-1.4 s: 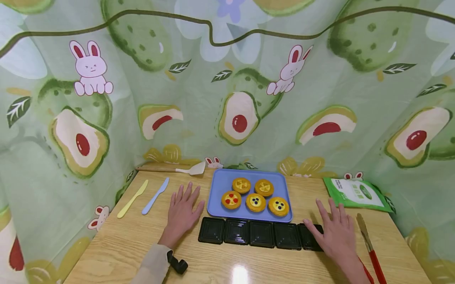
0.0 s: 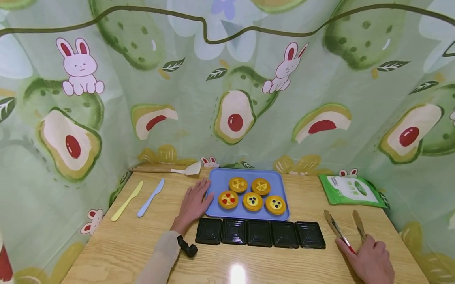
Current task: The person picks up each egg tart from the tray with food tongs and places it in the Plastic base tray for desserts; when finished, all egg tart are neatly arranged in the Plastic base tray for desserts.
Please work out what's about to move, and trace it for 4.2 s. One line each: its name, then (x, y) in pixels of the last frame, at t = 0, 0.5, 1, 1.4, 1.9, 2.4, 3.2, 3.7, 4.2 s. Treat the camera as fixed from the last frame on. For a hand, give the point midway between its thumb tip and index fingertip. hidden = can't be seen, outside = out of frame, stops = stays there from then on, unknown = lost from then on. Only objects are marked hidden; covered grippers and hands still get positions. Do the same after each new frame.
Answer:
metal food tongs with red handles: (358, 246) (356, 244) (349, 238) (332, 224) (311, 214) (304, 215) (304, 215) (305, 212) (296, 214)
egg tart with three blueberries: (276, 205) (276, 205) (276, 205) (276, 205) (276, 205) (276, 205) (276, 205) (278, 201) (266, 202)
right hand: (349, 240) (349, 243) (341, 231) (321, 214) (305, 215) (299, 216) (297, 218) (301, 216) (290, 216)

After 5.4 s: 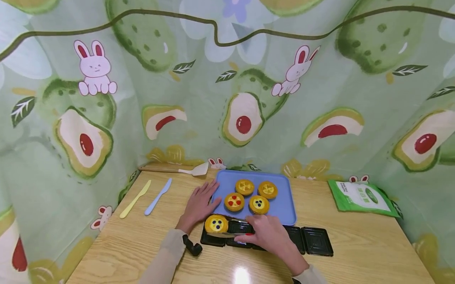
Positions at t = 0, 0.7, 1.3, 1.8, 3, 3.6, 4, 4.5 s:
metal food tongs with red handles: (247, 229) (247, 230) (252, 222) (268, 211) (294, 202) (296, 204) (290, 205) (289, 206)
right hand: (244, 233) (242, 234) (248, 227) (264, 216) (292, 204) (293, 207) (287, 206) (285, 207)

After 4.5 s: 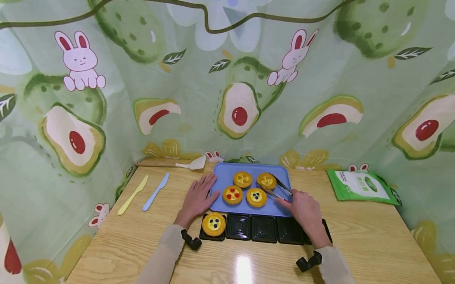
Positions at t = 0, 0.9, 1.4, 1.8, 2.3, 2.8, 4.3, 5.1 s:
metal food tongs with red handles: (288, 198) (289, 199) (290, 197) (291, 196) (289, 195) (286, 197) (267, 233) (272, 225)
egg tart with yellow fruit pieces: (267, 181) (267, 181) (268, 180) (268, 179) (265, 177) (260, 180) (239, 223) (239, 225)
right hand: (283, 199) (284, 199) (285, 198) (286, 197) (285, 197) (282, 201) (268, 237) (271, 230)

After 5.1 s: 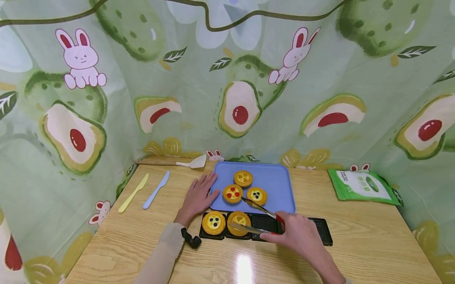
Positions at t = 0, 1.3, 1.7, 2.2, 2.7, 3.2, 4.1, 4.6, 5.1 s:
metal food tongs with red handles: (272, 225) (283, 208) (284, 207) (285, 208) stops
right hand: (271, 229) (279, 213) stops

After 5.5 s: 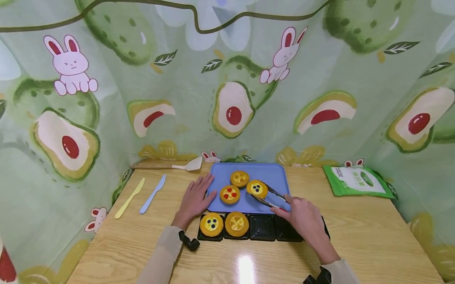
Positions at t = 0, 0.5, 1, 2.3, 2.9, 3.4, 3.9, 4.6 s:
metal food tongs with red handles: (283, 205) (287, 205) (295, 211) (290, 239) (289, 235) (288, 219) (281, 199) (268, 188)
egg tart with three blueberries: (257, 189) (259, 187) (265, 191) (262, 223) stops
right hand: (280, 208) (284, 209) (289, 214) (285, 235) (287, 233) (288, 219) (279, 202) (266, 191)

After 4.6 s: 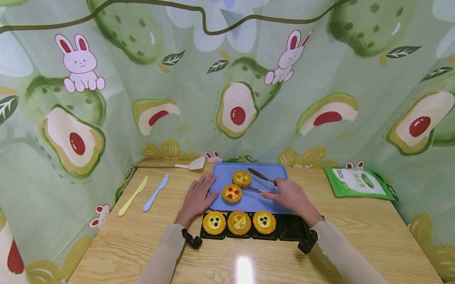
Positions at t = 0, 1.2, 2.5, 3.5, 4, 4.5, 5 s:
metal food tongs with red handles: (270, 188) (264, 186) (267, 188) (283, 195) (300, 209) (315, 228) (321, 241)
egg tart with yellow fruit pieces: (242, 178) (242, 178) (245, 179) (259, 183) (273, 194) (288, 210) (293, 222)
right hand: (269, 191) (262, 190) (266, 191) (281, 198) (297, 212) (312, 231) (317, 244)

